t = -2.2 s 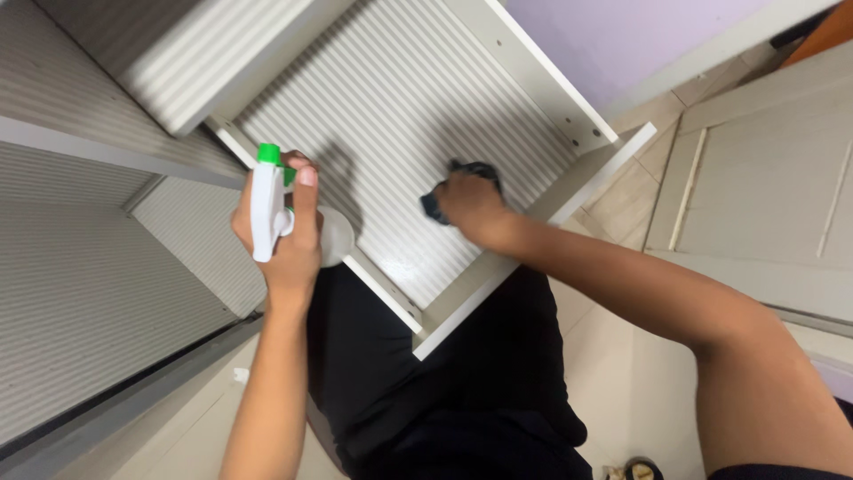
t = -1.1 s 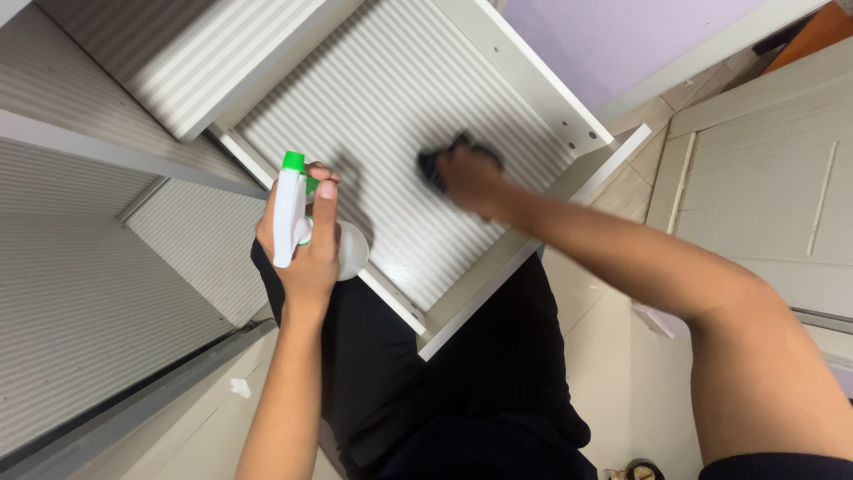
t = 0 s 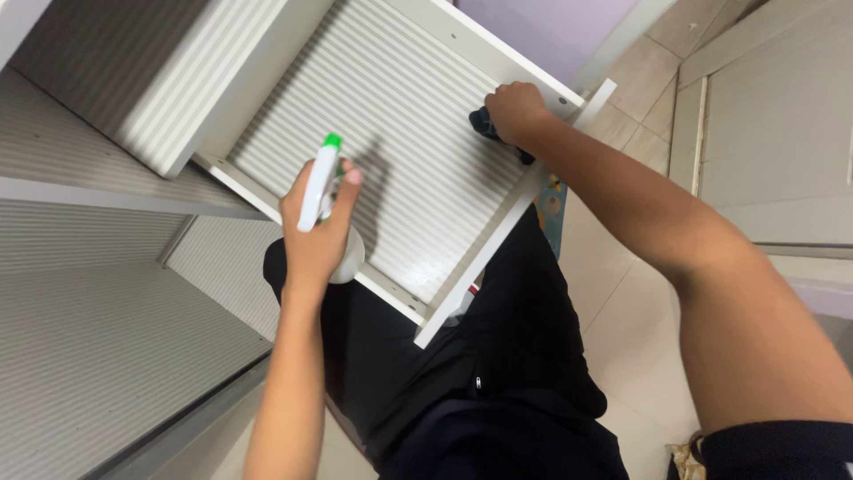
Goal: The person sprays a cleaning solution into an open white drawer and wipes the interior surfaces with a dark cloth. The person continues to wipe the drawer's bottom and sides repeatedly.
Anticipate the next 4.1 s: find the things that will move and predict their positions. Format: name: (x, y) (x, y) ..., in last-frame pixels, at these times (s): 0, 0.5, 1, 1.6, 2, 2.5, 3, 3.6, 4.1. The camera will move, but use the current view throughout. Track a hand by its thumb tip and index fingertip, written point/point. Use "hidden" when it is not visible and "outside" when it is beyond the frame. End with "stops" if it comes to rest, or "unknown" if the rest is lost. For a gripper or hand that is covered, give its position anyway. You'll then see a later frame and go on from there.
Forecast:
white spray bottle with green nozzle: (328, 213) (352, 233) (283, 263) (233, 290) (218, 271) (214, 255) (235, 246) (205, 239) (193, 246)
dark cleaning cloth: (497, 131) (491, 124) (411, 206) (507, 132) (409, 254) (414, 145) (422, 88) (342, 200) (360, 107)
left hand: (358, 173)/(351, 166) (412, 201)/(396, 203) (309, 214)/(301, 222) (253, 238)/(246, 239) (233, 215)/(233, 217) (221, 202)/(223, 196) (243, 194)/(243, 185) (200, 188)/(194, 179) (189, 194)/(191, 187)
right hand: (510, 123)/(505, 113) (506, 121)/(498, 98) (420, 235)/(404, 223) (492, 145)/(495, 141) (407, 247)/(403, 240) (402, 169)/(403, 149) (427, 104)/(434, 68) (359, 207)/(337, 185) (365, 141)/(348, 88)

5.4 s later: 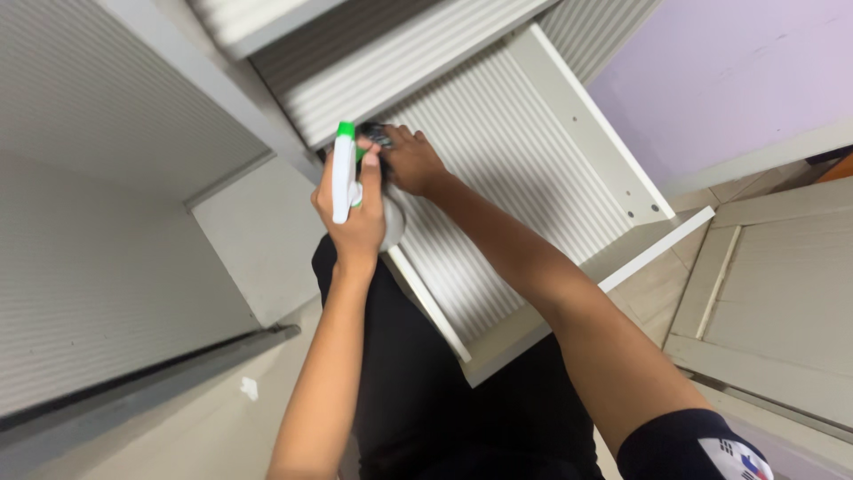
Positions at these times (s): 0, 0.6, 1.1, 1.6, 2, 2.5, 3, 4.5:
white spray bottle with green nozzle: (357, 193) (343, 198) (342, 221) (362, 227) (390, 224) (418, 208) (443, 203) (359, 224)
dark cleaning cloth: (380, 139) (528, 133) (586, 205) (475, 285) (565, 216) (490, 221) (530, 185) (504, 195)
left hand: (368, 155)/(367, 141) (359, 158)/(361, 152) (358, 183)/(358, 172) (383, 189)/(383, 176) (417, 187)/(413, 176) (446, 175)/(442, 163) (485, 159)/(470, 164) (382, 185)/(380, 179)
right hand: (390, 176)/(374, 149) (529, 160)/(529, 125) (567, 231)/(576, 198) (478, 289)/(470, 265) (548, 213)/(572, 171) (495, 223)/(487, 199) (529, 194)/(534, 157) (523, 202)/(502, 191)

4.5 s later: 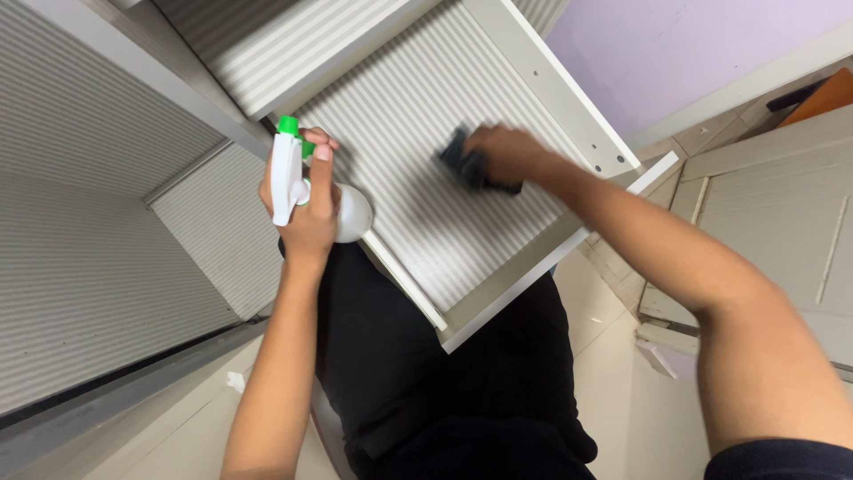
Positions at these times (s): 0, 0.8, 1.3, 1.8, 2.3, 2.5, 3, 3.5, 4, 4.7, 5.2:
white spray bottle with green nozzle: (305, 191) (306, 194) (313, 191) (334, 194) (336, 190) (336, 191) (340, 191) (341, 198) (294, 214) (308, 200) (298, 193)
dark cleaning cloth: (469, 161) (508, 167) (420, 228) (506, 143) (485, 222) (556, 160) (425, 263) (531, 151) (422, 238) (365, 165) (438, 73)
left hand: (325, 147)/(324, 142) (323, 151)/(322, 144) (331, 148)/(330, 140) (353, 154)/(349, 142) (357, 147)/(353, 135) (357, 151)/(353, 139) (360, 151)/(357, 136) (361, 158)/(355, 144) (308, 163)/(308, 162) (321, 152)/(320, 145) (309, 146)/(312, 143)
right hand: (488, 168)/(466, 157) (512, 165)/(499, 151) (434, 250)/(414, 218) (505, 165)/(515, 134) (475, 217)/(474, 204) (564, 177)/(566, 153) (437, 284)/(422, 248) (540, 172)/(543, 121) (433, 257)/(416, 241) (364, 172)/(355, 148) (439, 91)/(437, 59)

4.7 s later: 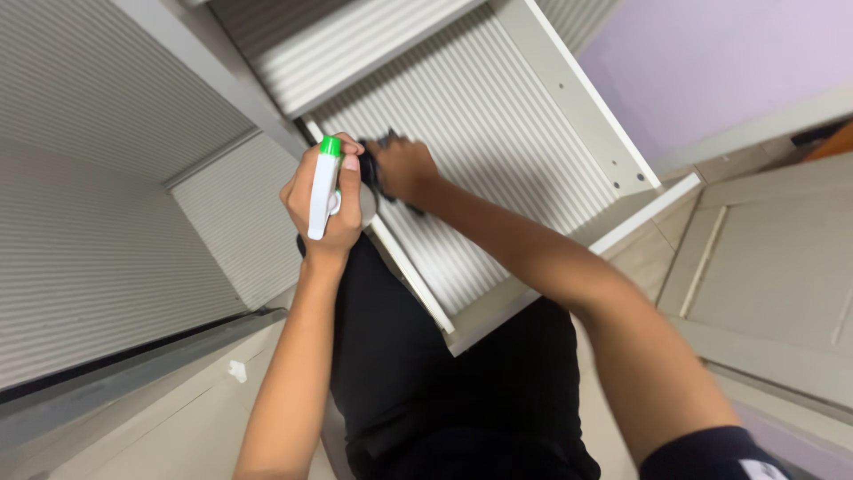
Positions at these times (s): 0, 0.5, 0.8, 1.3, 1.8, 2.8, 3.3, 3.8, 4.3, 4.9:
white spray bottle with green nozzle: (335, 200) (324, 192) (326, 192) (337, 191) (342, 203) (368, 193) (376, 193) (357, 203) (341, 194) (338, 193)
dark cleaning cloth: (384, 165) (462, 79) (491, 108) (474, 203) (579, 187) (517, 144) (478, 197) (524, 146) (419, 231) (397, 205)
left hand: (351, 154)/(350, 146) (340, 146)/(342, 143) (346, 148)/(349, 145) (357, 149)/(360, 141) (362, 163)/(366, 156) (388, 155)/(388, 142) (395, 155)/(391, 138) (374, 163)/(375, 148) (359, 155)/(363, 145) (356, 153)/(358, 142)
right hand: (383, 172)/(375, 148) (462, 96)/(462, 64) (489, 132)/(502, 103) (480, 216)/(472, 194) (581, 194)/(591, 178) (520, 153)/(528, 134) (484, 214)/(481, 205) (527, 157)/(534, 133) (421, 237)/(412, 207) (401, 232)/(392, 201)

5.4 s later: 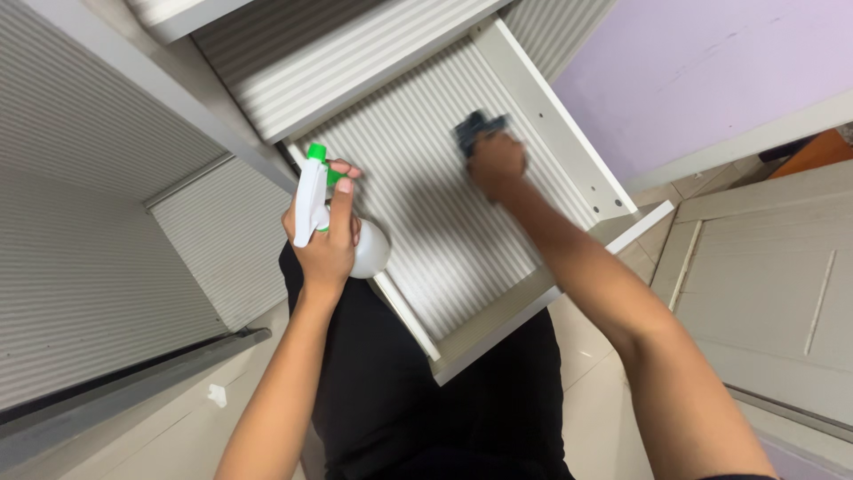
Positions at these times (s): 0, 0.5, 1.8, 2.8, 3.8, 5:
white spray bottle with green nozzle: (327, 217) (364, 192) (325, 187) (316, 195) (325, 207) (314, 226)
dark cleaning cloth: (480, 136) (482, 192) (392, 215) (388, 139) (501, 145) (511, 207)
left hand: (344, 180)/(348, 167) (388, 155)/(387, 148) (345, 146)/(347, 145) (334, 153)/(344, 161) (344, 166)/(348, 169) (333, 183)/(339, 185)
right hand: (467, 162)/(486, 138) (489, 200)/(483, 164) (396, 235)/(378, 212) (391, 157)/(381, 122) (508, 160)/(501, 130) (511, 204)/(502, 172)

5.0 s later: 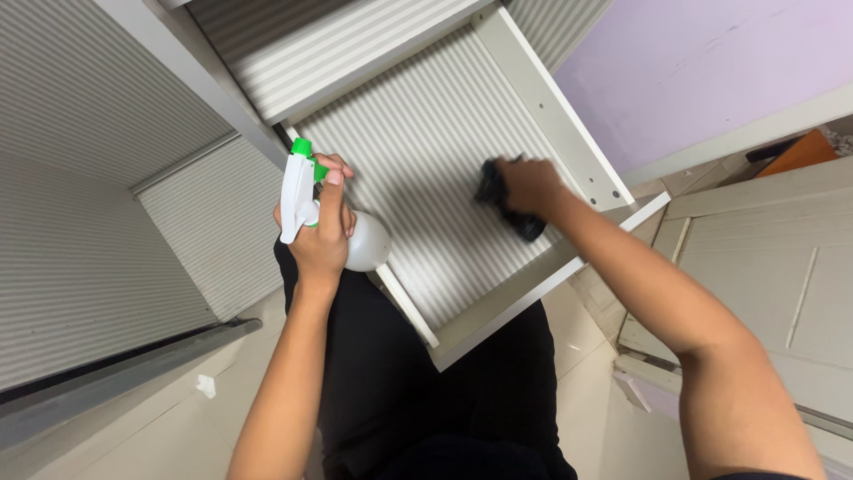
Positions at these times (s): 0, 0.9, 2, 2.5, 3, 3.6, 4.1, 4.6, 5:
white spray bottle with green nozzle: (315, 212) (337, 201) (330, 200) (330, 206) (342, 198) (347, 193) (363, 197) (367, 252) (345, 284)
dark cleaning cloth: (508, 200) (527, 186) (444, 219) (516, 162) (419, 253) (439, 211) (513, 164) (495, 224) (484, 142)
left hand: (335, 170)/(341, 172) (363, 165)/(363, 162) (353, 162)/(354, 161) (353, 168)/(356, 167) (367, 161)/(367, 158) (372, 156)/(372, 158) (389, 164)/(390, 162) (401, 183)/(398, 210) (391, 231)/(379, 237)
right hand: (508, 197)/(500, 166) (520, 186)/(531, 152) (449, 234)/(444, 216) (514, 159)/(525, 124) (425, 274)/(409, 237) (446, 231)/(429, 215) (518, 167)/(511, 136) (499, 227)/(479, 206) (492, 150)/(482, 130)

